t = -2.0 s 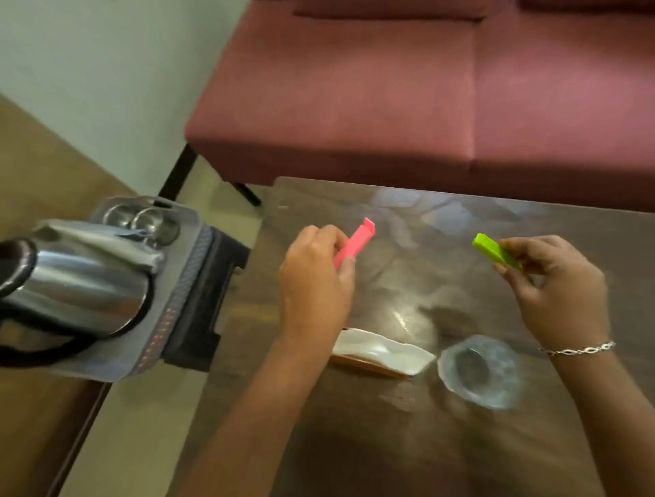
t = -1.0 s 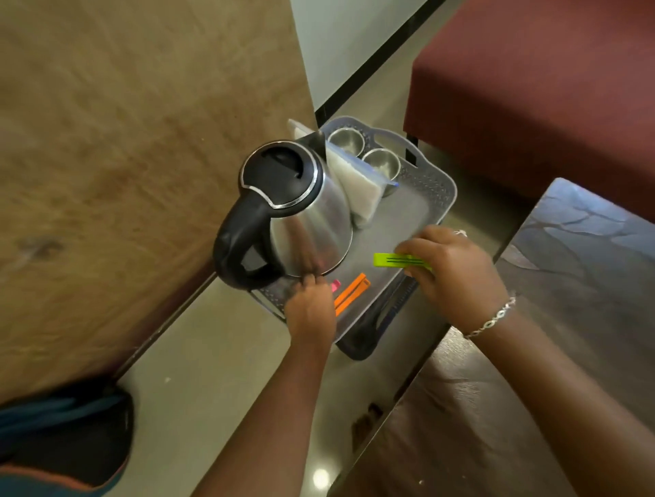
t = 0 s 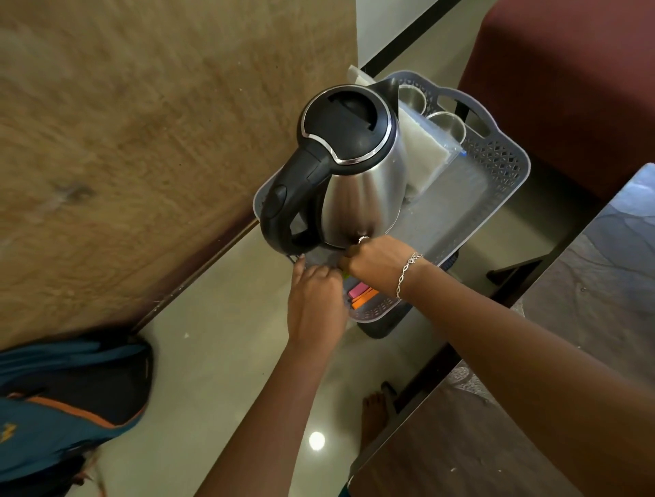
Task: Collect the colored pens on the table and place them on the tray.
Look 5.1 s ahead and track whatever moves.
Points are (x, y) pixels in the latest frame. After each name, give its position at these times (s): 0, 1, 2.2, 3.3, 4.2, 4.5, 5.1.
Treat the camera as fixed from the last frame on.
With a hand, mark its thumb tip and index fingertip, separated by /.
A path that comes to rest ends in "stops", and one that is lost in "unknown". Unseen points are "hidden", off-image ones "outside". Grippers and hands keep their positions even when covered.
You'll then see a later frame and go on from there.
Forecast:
lime green pen-like clip: (345, 273) (381, 279) stops
white battery: hidden hidden outside outside (558, 292) (452, 262) (426, 252)
white battery: hidden hidden outside outside outside outside (488, 221)
left hand: (338, 284)/(340, 277) (409, 277)/(404, 246) outside outside (537, 292)/(532, 282) (437, 256)/(425, 259) (411, 239)/(418, 237)
right hand: (357, 258)/(345, 258) (564, 275)/(563, 232) unknown

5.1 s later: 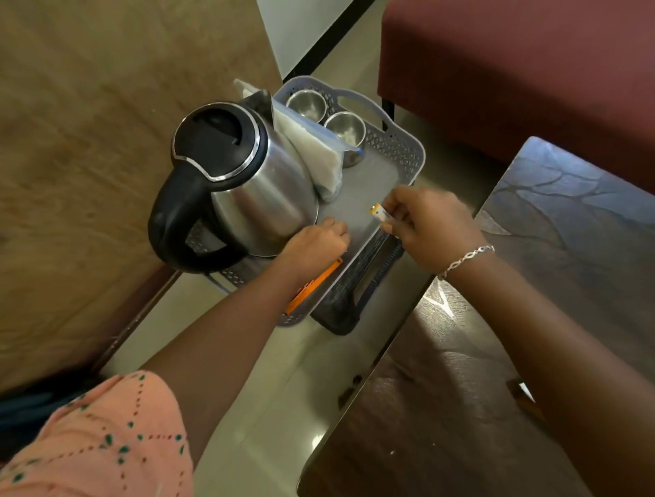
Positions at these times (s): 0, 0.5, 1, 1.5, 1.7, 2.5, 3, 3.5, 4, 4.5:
white battery: (382, 214) (336, 220) (326, 238) (327, 239) (331, 234) stops
left hand: (332, 239)/(342, 235) (306, 263)/(322, 235) (301, 269)/(311, 247) (310, 268)/(315, 250) (308, 269)/(312, 253) (510, 346)/(485, 285) outside outside outside outside
right hand: (382, 218)/(382, 209) (343, 219)/(340, 208) (341, 229)/(328, 233) (341, 226)/(323, 230) (348, 220)/(326, 218) (529, 320)/(560, 255) outside outside outside outside

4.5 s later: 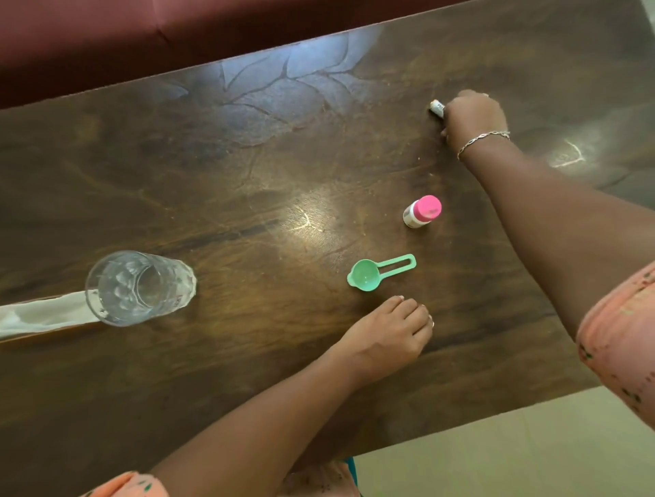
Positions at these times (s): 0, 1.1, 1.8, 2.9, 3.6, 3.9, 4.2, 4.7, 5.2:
white battery: hidden (136, 230) outside hidden hidden outside outside outside outside
white battery: (439, 109) (212, 104) outside outside outside outside outside outside outside
left hand: (414, 334)/(426, 325) (96, 238)/(111, 235) outside outside outside outside outside outside outside
right hand: (452, 119)/(455, 110) (217, 113)/(222, 103) outside outside outside outside outside outside outside

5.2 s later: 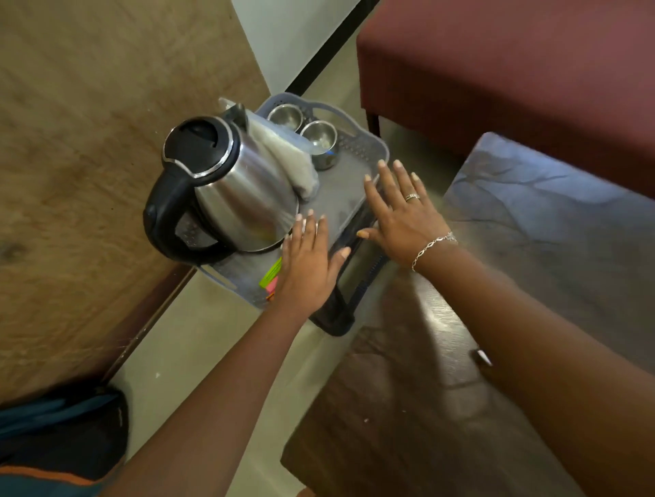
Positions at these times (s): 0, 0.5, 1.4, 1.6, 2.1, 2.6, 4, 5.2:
mint green measuring scoop: hidden outside outside outside outside outside (362, 256) (339, 204)
small white bottle with pink cap: hidden outside outside outside outside outside (488, 250) (356, 163)
left hand: (346, 250)/(325, 216) outside/(622, 299) outside outside outside outside (352, 235)/(349, 226) (331, 222)/(332, 212)
right hand: (365, 227)/(376, 173) outside outside outside outside outside (482, 273)/(477, 233) (365, 159)/(362, 149)

